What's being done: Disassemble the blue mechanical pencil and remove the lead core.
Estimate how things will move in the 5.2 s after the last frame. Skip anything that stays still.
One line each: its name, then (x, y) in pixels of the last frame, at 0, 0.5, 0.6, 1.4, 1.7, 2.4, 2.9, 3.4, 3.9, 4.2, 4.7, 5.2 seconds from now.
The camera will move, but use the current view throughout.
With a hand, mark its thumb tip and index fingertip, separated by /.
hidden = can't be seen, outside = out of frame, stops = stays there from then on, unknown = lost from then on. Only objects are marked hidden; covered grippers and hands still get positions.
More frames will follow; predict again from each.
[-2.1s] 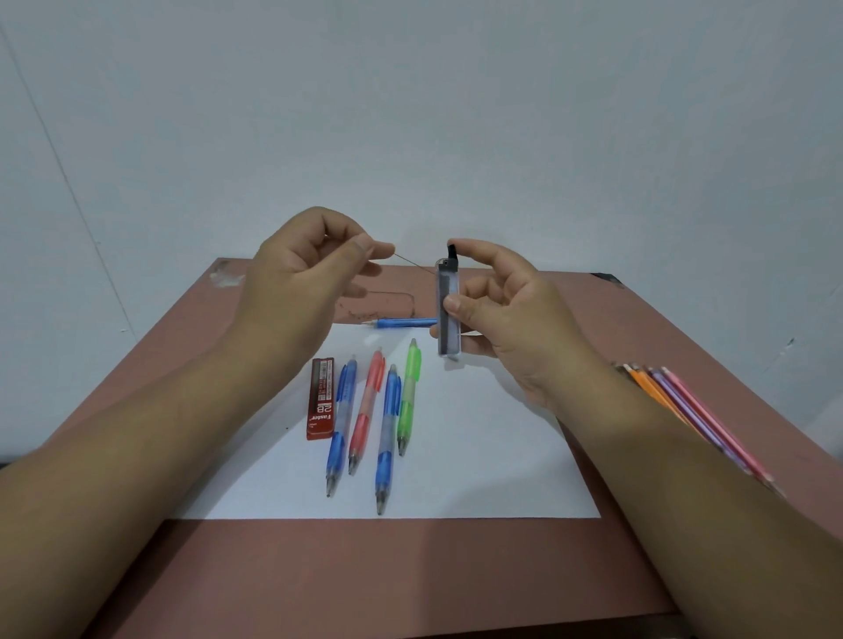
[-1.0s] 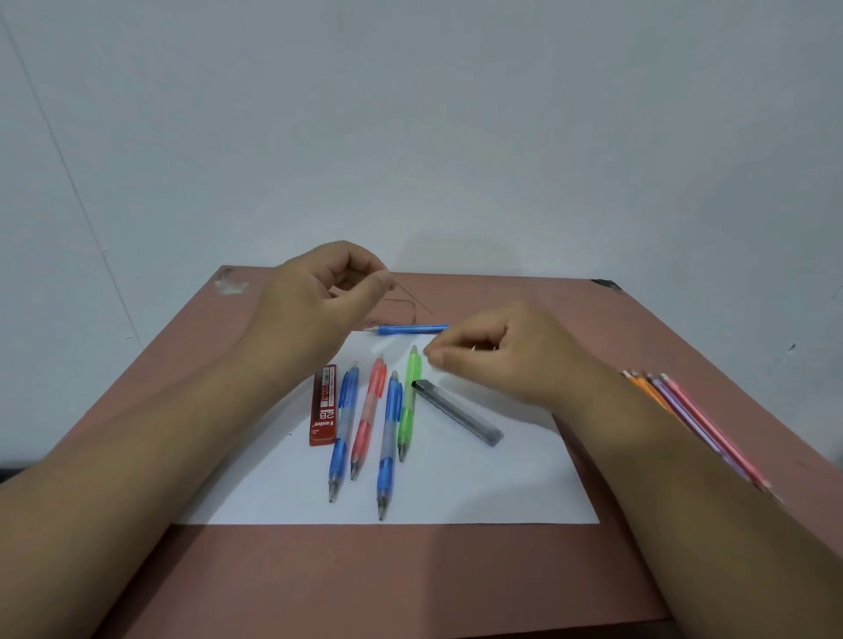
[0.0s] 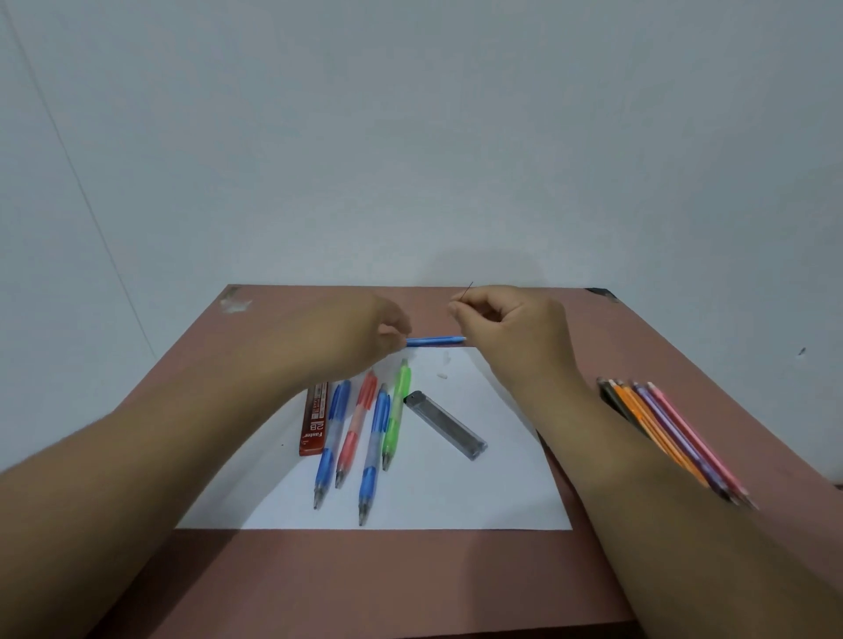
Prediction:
blue mechanical pencil: (421, 341) (404, 313) (396, 305) (398, 295) (399, 297) (401, 308) (407, 311) (399, 300) (384, 289) (380, 303) (388, 309) (390, 309)
thin pencil lead: (465, 292) (474, 280) (478, 271) (453, 279) (455, 279) (455, 279) (446, 280) hidden hidden hidden hidden hidden
small white eraser: (441, 377) (441, 377) (441, 377) (441, 377) (441, 377) (441, 377) (441, 377) (441, 377) (436, 375) (439, 336) (438, 306) (440, 307)
left hand: (405, 327)/(415, 316) (396, 313)/(401, 310) (397, 308)/(394, 300) (399, 303)/(401, 290) (401, 307)/(404, 295) (407, 316)/(406, 303) (410, 319)/(409, 309) (404, 310)/(396, 302) (386, 298)/(390, 287) (383, 304)/(391, 287) (391, 312)/(400, 302) (389, 312)/(398, 301)
right hand: (459, 306)/(452, 303) (463, 295)/(459, 297) (462, 288)/(461, 289) (436, 293)/(432, 283) (436, 296)/(432, 284) (441, 293)/(439, 285) (438, 297)/(433, 285) (454, 293)/(446, 276) (441, 365)/(442, 374) (443, 336)/(446, 349) (453, 306)/(443, 307) (455, 307)/(445, 310)

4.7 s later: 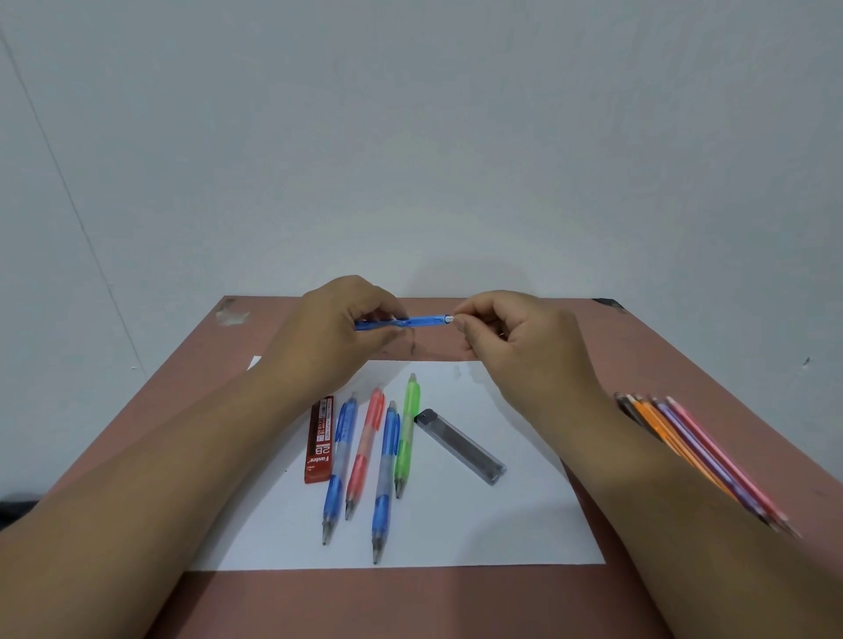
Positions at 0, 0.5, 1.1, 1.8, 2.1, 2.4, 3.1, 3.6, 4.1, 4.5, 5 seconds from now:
blue mechanical pencil: (396, 323) (399, 323) (399, 329) (391, 327) (391, 329) (397, 329) (405, 329) (458, 328) (540, 334) stops
small clear pencil cap: (456, 372) (456, 372) (456, 372) (455, 368) (459, 325) (456, 321) (460, 325) hidden hidden hidden hidden
left hand: (399, 326)/(409, 314) (397, 325)/(406, 313) (396, 328)/(408, 316) (385, 327)/(394, 317) (391, 330)/(393, 322) (397, 332)/(398, 321) (408, 333)/(412, 322) (466, 349)/(478, 327) (475, 378)/(477, 372) (473, 423)/(477, 391) (471, 400)/(490, 372)
right hand: (466, 319)/(456, 320) (468, 321)/(459, 323) (463, 332)/(454, 335) (459, 363)/(450, 366) (466, 322)/(467, 313) (465, 321)/(466, 314) (463, 324)/(463, 316) (498, 277)/(460, 309) (591, 284)/(582, 309) (591, 291)/(586, 314) (595, 291)/(587, 312)

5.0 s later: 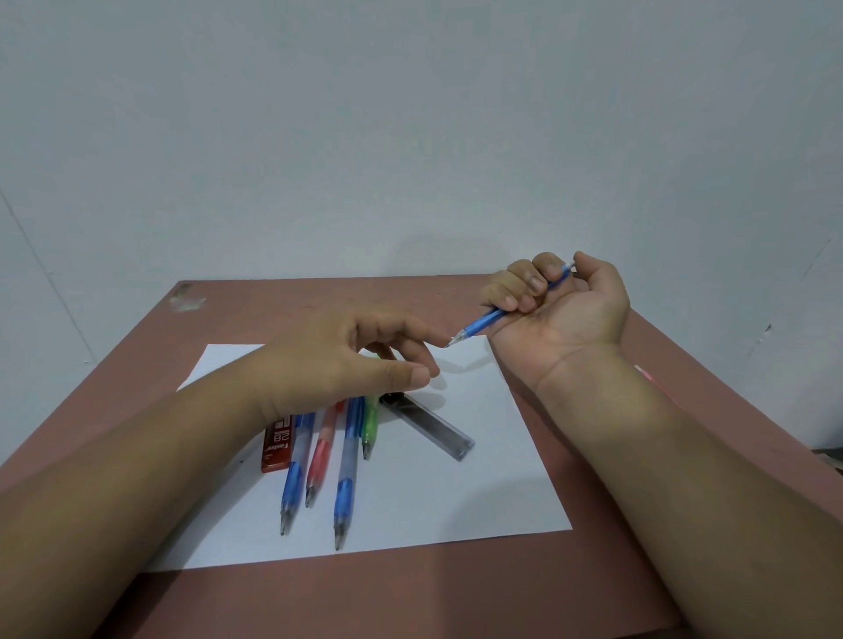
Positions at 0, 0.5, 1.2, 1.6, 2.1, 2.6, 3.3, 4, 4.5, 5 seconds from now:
left hand: (433, 374)/(454, 346) (430, 375)/(452, 352) (432, 380)/(454, 352) (431, 381)/(453, 351) (427, 378)/(450, 348) (427, 380)/(451, 350) (427, 376)/(452, 350) (366, 343)/(399, 335) (373, 338)/(405, 340) (427, 359)/(445, 353)
right hand: (561, 260)/(552, 281) (565, 257)/(555, 280) (566, 255)/(556, 283) (567, 255)/(558, 282) (566, 259)/(559, 283) (566, 257)/(559, 284) (568, 254)/(559, 282) (561, 271)/(558, 290) (549, 277)/(547, 297) (549, 273)/(547, 294)

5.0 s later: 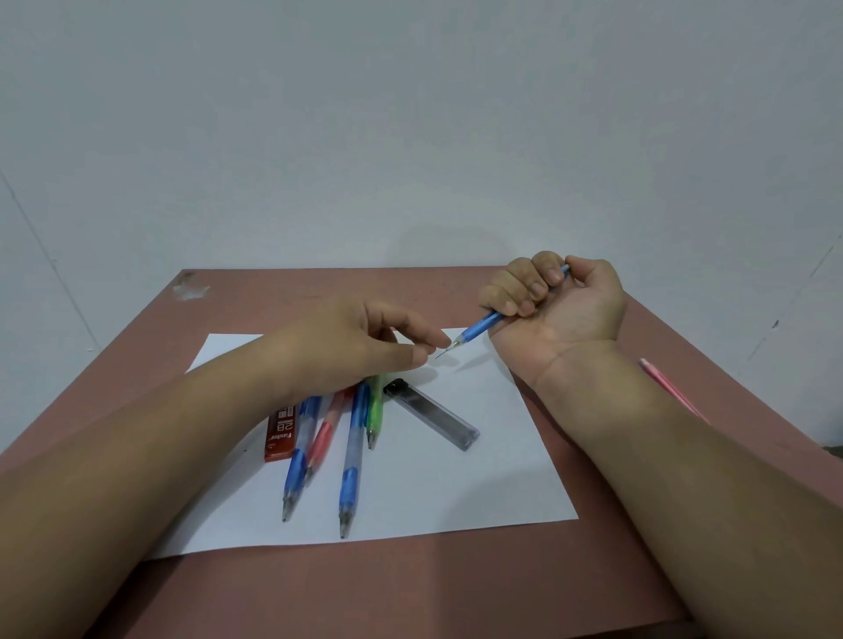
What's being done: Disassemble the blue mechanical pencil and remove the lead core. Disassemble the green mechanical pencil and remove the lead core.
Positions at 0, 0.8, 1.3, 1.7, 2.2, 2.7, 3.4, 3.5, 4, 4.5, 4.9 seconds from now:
blue mechanical pencil: (511, 307) (508, 306) (501, 298) (466, 284) (527, 278) (722, 367) (679, 386) (679, 383) (681, 414) stops
gray lead case with black cap: (432, 414) (432, 414) (432, 414) (432, 414) (432, 414) (432, 414) (432, 414) (432, 414) (432, 414) (428, 372) (489, 350)
bunch of colorful pencils: (672, 389) (672, 389) (672, 389) (672, 389) (672, 389) (672, 389) (642, 427) (642, 427) (641, 399) stops
left hand: (432, 350)/(450, 343) (444, 352)/(454, 344) (441, 341)/(444, 341) (423, 346)/(424, 340) (506, 330)/(510, 316) (697, 443)/(665, 392) (679, 463)/(632, 390) (656, 451)/(621, 381) (353, 391)/(345, 349) (304, 410)/(301, 364) (301, 413)/(300, 357)
right hand: (557, 263)/(554, 285) (554, 262)/(552, 282) (558, 242)/(544, 276) (454, 267)/(440, 271) (501, 255)/(492, 268) (691, 356)/(680, 341) (648, 379)/(654, 418) (652, 376)/(659, 423) (480, 355)/(456, 351) (424, 363)/(430, 366) (493, 348)/(504, 362)

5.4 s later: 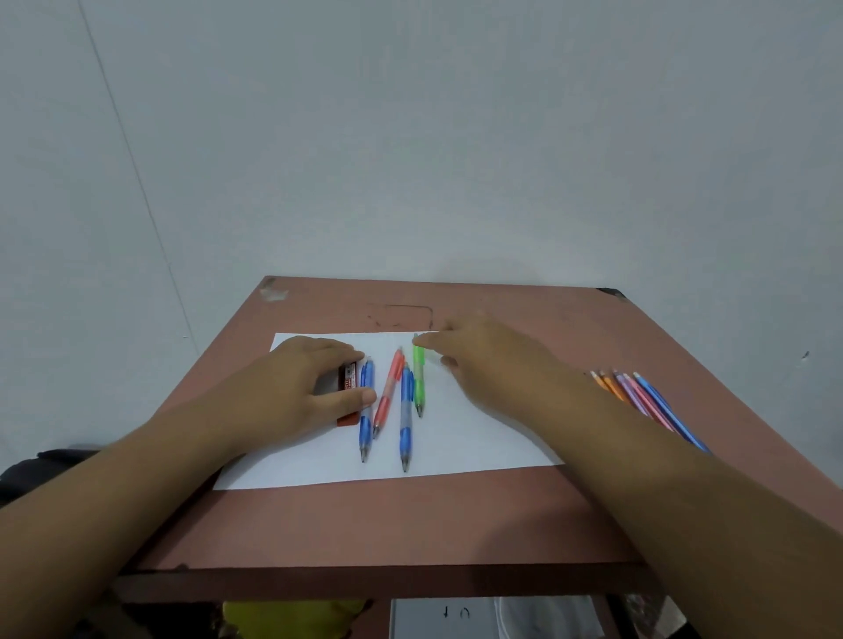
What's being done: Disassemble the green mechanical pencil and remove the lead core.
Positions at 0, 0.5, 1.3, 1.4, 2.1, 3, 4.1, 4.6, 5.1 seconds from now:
green mechanical pencil: (419, 375) (456, 344) (391, 296) (387, 297) (374, 307) (387, 308) (395, 310) (407, 323) (408, 329)
small clear pencil cap: hidden hidden (432, 294) (441, 289) (444, 337) stops
small white eraser: hidden hidden hidden (432, 293) (418, 306) (431, 306) (442, 359) stops
left hand: (375, 390)/(367, 350) (376, 386)/(367, 344) (381, 300)/(396, 293) (374, 301)/(389, 295) (370, 309)/(377, 309) (381, 310)/(390, 308) (394, 314)/(402, 307) (381, 320)/(392, 310) (383, 326)/(391, 318)
right hand: (447, 352)/(410, 332) (475, 340)/(456, 345) (434, 293)/(436, 284) (447, 286)/(448, 279) (454, 338)/(439, 290) (435, 308)/(430, 311) (448, 303)/(438, 299) (461, 323)/(451, 324) (462, 321)/(456, 312)

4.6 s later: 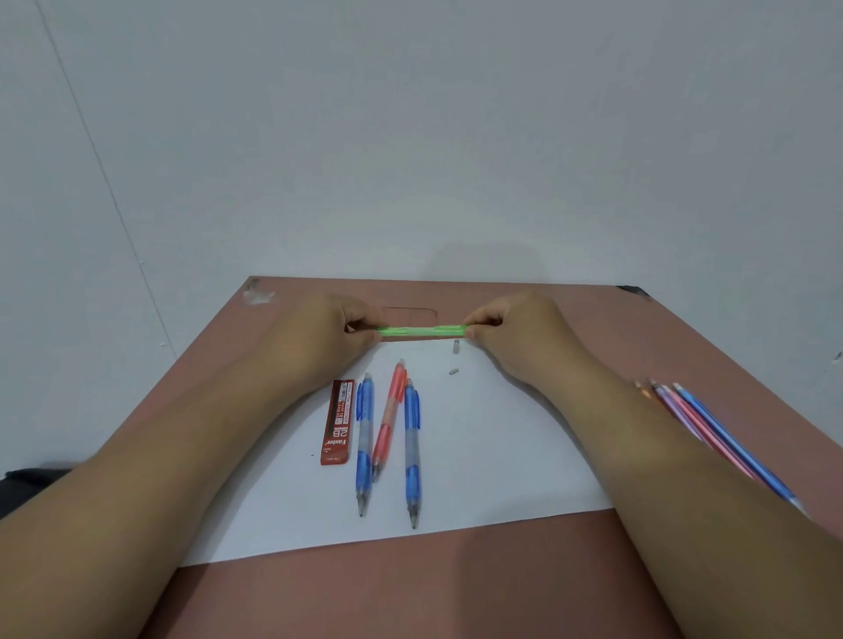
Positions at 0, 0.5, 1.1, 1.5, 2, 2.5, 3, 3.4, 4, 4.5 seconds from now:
red lead case: (337, 422) (337, 422) (337, 422) (342, 400) (389, 323) (392, 305) (419, 316) (424, 310) (430, 352) (441, 347)
left hand: (380, 326)/(391, 314) (382, 333)/(391, 323) (315, 304)/(311, 299) (317, 299)/(322, 292) (413, 332)/(413, 313) (406, 323)/(392, 322) (415, 309)/(426, 301) (408, 286)/(417, 296) (402, 301)/(421, 293) (400, 305)/(397, 293)
right hand: (471, 327)/(459, 329) (472, 325)/(465, 315) (323, 464)/(339, 365) (327, 442)/(334, 354) (381, 326)/(390, 314) (397, 313)/(398, 287) (441, 282)/(433, 272) (434, 286)/(418, 279) (427, 316)/(400, 329) (435, 310)/(403, 320)

